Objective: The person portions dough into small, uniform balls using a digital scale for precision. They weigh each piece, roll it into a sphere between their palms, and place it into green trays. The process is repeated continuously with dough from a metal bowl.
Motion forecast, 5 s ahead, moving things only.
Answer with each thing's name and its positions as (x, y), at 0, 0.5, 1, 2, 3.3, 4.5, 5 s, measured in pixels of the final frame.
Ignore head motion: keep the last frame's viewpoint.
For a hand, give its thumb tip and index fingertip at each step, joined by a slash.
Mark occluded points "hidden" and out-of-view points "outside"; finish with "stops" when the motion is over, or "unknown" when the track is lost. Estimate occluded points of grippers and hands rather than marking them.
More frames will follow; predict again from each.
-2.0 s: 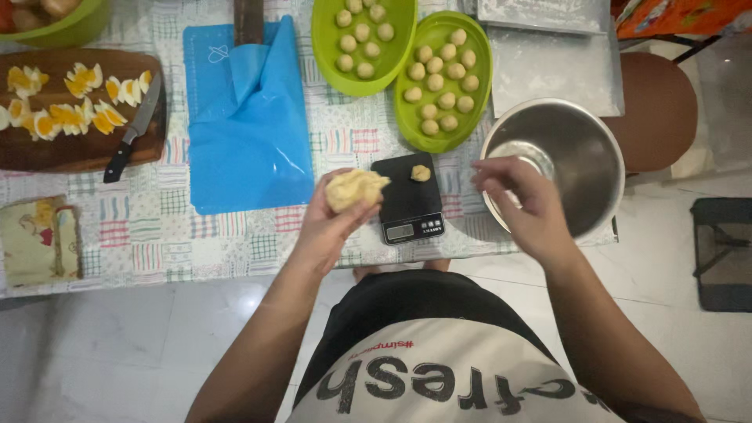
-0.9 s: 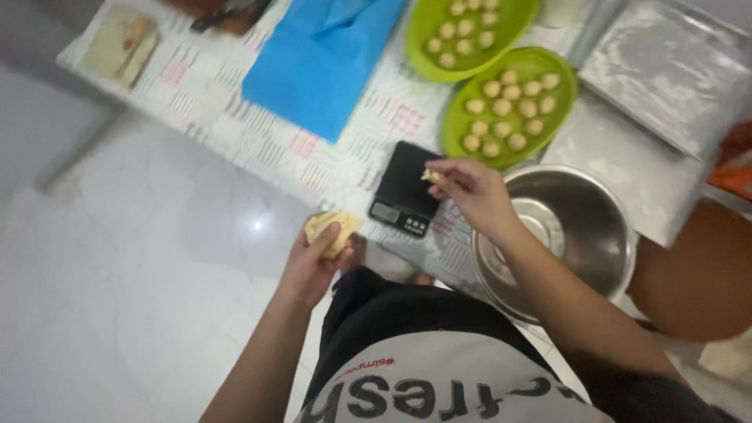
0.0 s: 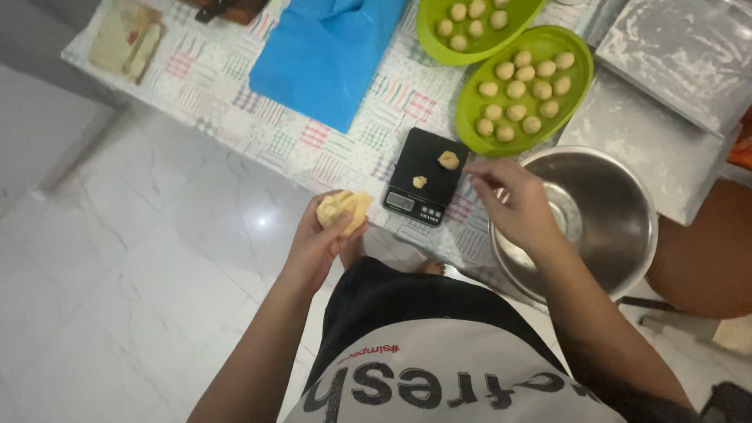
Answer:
large lump of dough: (342, 211) (398, 177) (544, 260) (588, 199) (541, 171) stops
dough portion shaped into a ball: (449, 160) (449, 160) (449, 160) (452, 162) hidden (400, 144) hidden
left hand: (345, 213)/(345, 196) (385, 204)/(384, 148) (407, 204)/(427, 154) (449, 167)/(450, 153) (369, 114)/(443, 104) (343, 49)/(430, 43) (353, 56)/(434, 27)
right hand: (474, 186)/(470, 169) (387, 193)/(400, 160) (584, 241)/(562, 234) (590, 232)/(591, 212) (403, 131)/(401, 69) (455, 153)/(429, 53) (388, 167)/(376, 63)

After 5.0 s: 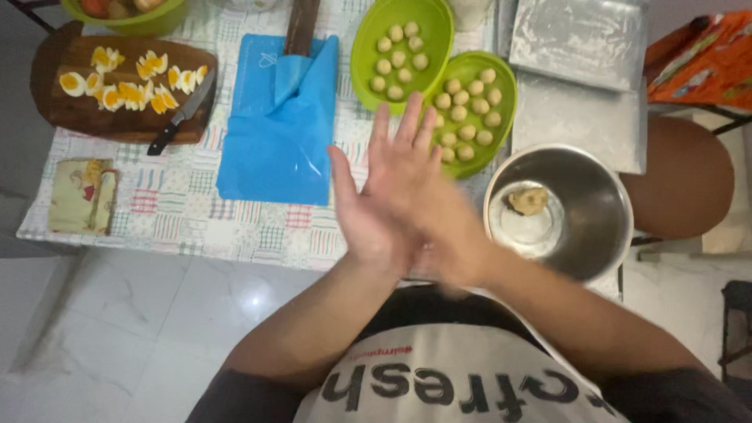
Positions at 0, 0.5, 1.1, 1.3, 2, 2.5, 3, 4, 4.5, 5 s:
dough portion shaped into a ball: hidden hidden hidden hidden (449, 189) hidden hidden hidden (562, 222) (443, 202)
left hand: (330, 157)/(388, 107) (378, 170)/(398, 110) (419, 203)/(399, 128) (356, 140)/(409, 94) (325, 150)/(409, 97) (349, 171)/(411, 124) (352, 176)/(396, 97) (648, 287)/(639, 187) (450, 184)/(523, 129) (381, 147)/(436, 113)
right hand: (418, 263)/(367, 171) (396, 265)/(347, 185) (449, 185)/(427, 79) (416, 303)/(344, 200) (467, 158)/(414, 62) (411, 202)/(368, 107) (496, 317)/(386, 186) (688, 232)/(648, 127) (644, 230)/(524, 151) (455, 225)/(439, 191)

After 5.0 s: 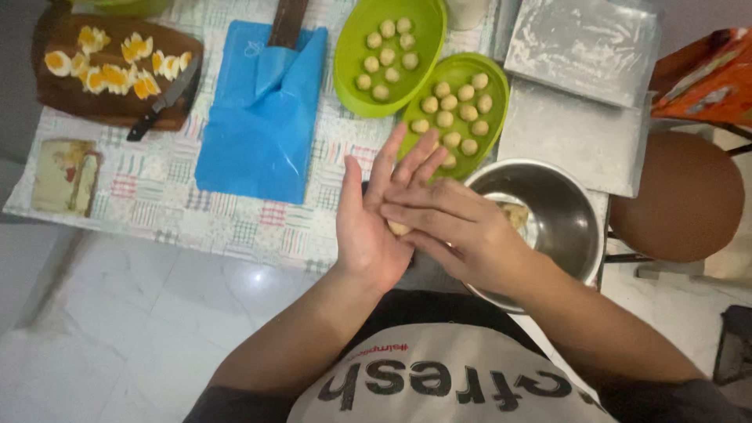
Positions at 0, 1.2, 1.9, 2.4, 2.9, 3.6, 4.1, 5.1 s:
dough portion shaped into a ball: (398, 224) (380, 170) (395, 136) (406, 114) hidden hidden hidden hidden
left hand: (343, 161)/(406, 126) (350, 155)/(337, 116) (384, 177)/(393, 155) (350, 172)/(354, 153) (352, 184)/(354, 164) (354, 183)/(353, 162) stops
right hand: (412, 248)/(394, 214) (386, 152)/(369, 147) (403, 168)/(374, 169) (388, 116)/(386, 116) (384, 76)/(383, 62) (379, 72)/(384, 59) (397, 79)/(402, 59) (394, 74)/(402, 57)

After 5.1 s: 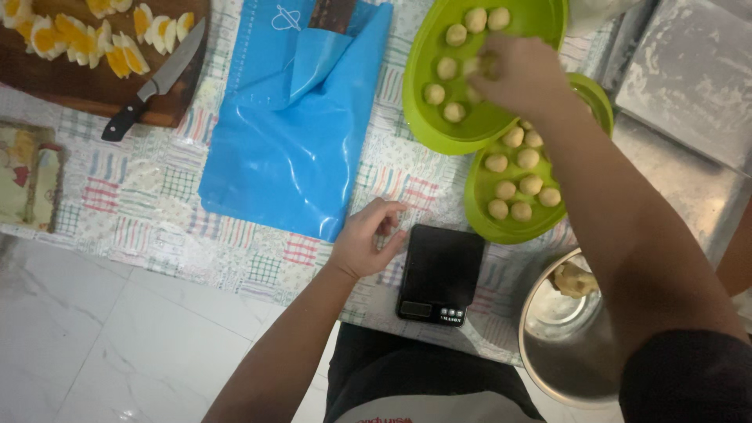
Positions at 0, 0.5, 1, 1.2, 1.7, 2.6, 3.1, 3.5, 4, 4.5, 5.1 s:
large lump of dough: (575, 280) (575, 280) (575, 280) (575, 280) (575, 280) (575, 280) (575, 280) (575, 280) (575, 280) (571, 277) (655, 360)
round dough ball: hidden hidden hidden hidden (498, 68) (500, 26) (510, 35) (516, 30) (525, 25) (535, 18) (535, 18)
left hand: (404, 233)/(406, 207) (404, 233)/(406, 207) (405, 233)/(408, 206) (405, 234)/(409, 207) (405, 231)/(408, 208) (404, 232)/(405, 208) (402, 230)/(405, 206) (402, 230)/(406, 208) (400, 229)/(404, 206) (390, 218)/(392, 199) outside/(721, 383)
right hand: (470, 82)/(484, 55) (474, 102)/(489, 85) (447, 74)/(468, 59) (470, 55)/(478, 48) (496, 81)/(521, 64) (496, 41)/(514, 27) (509, 35)/(529, 15) (498, 80)/(497, 56) (542, 66)/(552, 33) (559, 312)/(581, 275) (695, 421)/(723, 377)

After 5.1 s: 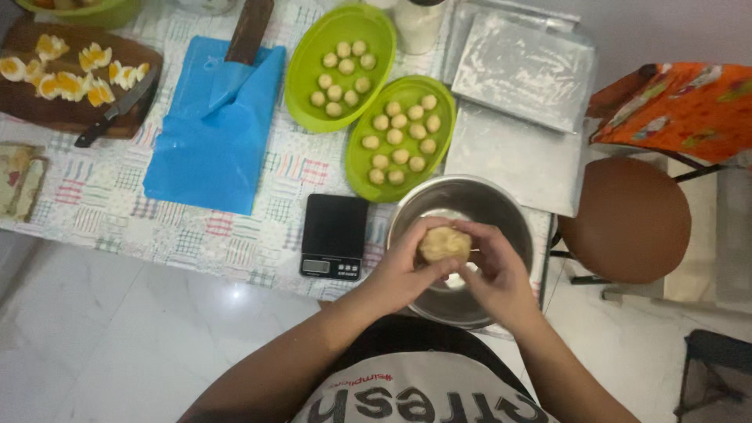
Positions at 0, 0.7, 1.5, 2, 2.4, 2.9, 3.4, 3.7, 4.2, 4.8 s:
large lump of dough: (445, 246) (434, 284) (312, 301) (241, 283) (171, 235) (176, 249) (179, 255) (243, 229) (430, 298) (472, 252)
small dough piece: hidden hidden hidden (324, 270) (327, 257) (331, 243) (334, 232) stops
left hand: (454, 263)/(452, 225) (426, 285)/(430, 277) (334, 315)/(333, 305) (261, 291)/(265, 290) (176, 227)/(194, 203) (184, 241)/(194, 233) (190, 240)/(197, 237) (252, 241)/(270, 213) (285, 230)/(288, 205) (409, 278)/(403, 228)
right hand: (455, 267)/(459, 226) (463, 284)/(456, 267) (361, 305)/(346, 291) (296, 276)/(296, 275) (399, 250)/(404, 226) (343, 242)/(350, 223) (344, 236)/(345, 219) (328, 234)/(297, 225) (450, 263)/(430, 266) (498, 246)/(467, 224)

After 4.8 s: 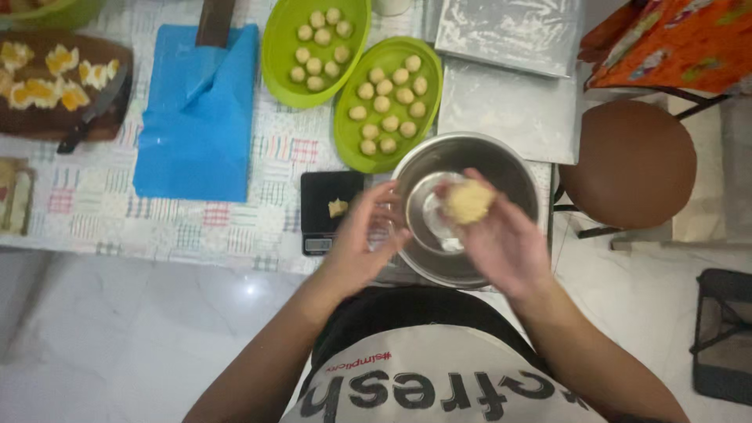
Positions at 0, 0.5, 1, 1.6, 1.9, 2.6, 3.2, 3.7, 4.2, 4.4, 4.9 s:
large lump of dough: (468, 201) (385, 257) (342, 292) (241, 290) (214, 266) (389, 289) (473, 293) (535, 202) (515, 190) (470, 244) (447, 232)
small dough piece: (337, 208) (337, 208) (337, 208) (337, 208) (324, 201) (340, 197) (340, 197) (340, 197) (340, 197) (340, 197) (349, 189)
left hand: (406, 238)/(395, 188) (392, 268)/(371, 219) (363, 297)/(351, 270) (254, 290)/(254, 278) (220, 264)/(224, 252) (282, 233)/(286, 222) (305, 203)/(308, 189) (291, 228)/(296, 213) (309, 243)/(313, 227) (325, 238)/(317, 215) (357, 196)/(349, 181)
right hand: (493, 192)/(460, 175) (401, 269)/(386, 235) (356, 293)/(349, 280) (320, 208)/(315, 197) (291, 197)/(291, 193) (394, 253)/(379, 259) (505, 258)/(476, 253) (561, 171)/(521, 177) (541, 138)/(488, 143) (474, 176)/(465, 198) (448, 215)/(446, 201)

